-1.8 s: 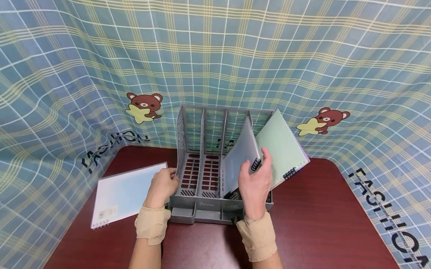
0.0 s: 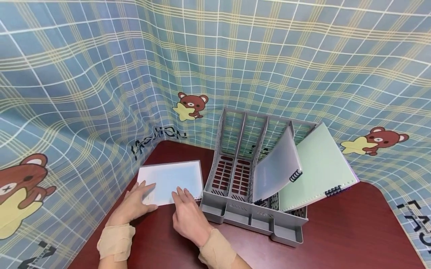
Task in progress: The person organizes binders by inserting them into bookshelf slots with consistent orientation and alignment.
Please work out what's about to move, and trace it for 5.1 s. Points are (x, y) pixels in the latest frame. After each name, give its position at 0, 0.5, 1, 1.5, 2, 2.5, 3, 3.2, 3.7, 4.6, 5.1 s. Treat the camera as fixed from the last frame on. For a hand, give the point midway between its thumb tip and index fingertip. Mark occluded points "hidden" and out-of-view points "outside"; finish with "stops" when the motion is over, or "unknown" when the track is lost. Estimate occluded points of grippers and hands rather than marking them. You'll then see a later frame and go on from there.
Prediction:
translucent light blue binder with white rings: (170, 182) (169, 182) (169, 182) (170, 183) (171, 180) (171, 179) (170, 175) (170, 168) (165, 156) (209, 142) (290, 134)
left hand: (156, 195) (150, 197) (147, 196) (148, 195) (151, 195) (153, 190) (156, 179) (159, 175) (167, 165) (176, 152) (203, 149)
right hand: (175, 201) (172, 199) (168, 199) (169, 198) (172, 201) (173, 195) (174, 185) (176, 180) (182, 172) (217, 162) (282, 164)

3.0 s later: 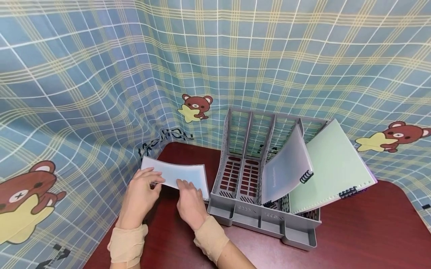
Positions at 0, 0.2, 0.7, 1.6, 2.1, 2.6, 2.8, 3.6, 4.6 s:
translucent light blue binder with white rings: (175, 177) (175, 171) (168, 158) (210, 143) (293, 133) (349, 133) (351, 134) (313, 141) (286, 151)
left hand: (162, 182) (165, 178) (171, 168) (179, 155) (206, 151) (226, 151) (225, 153) (221, 165) (222, 166)
right hand: (181, 187) (183, 182) (188, 174) (221, 164) (289, 165) (333, 177) (336, 176) (312, 166) (290, 169)

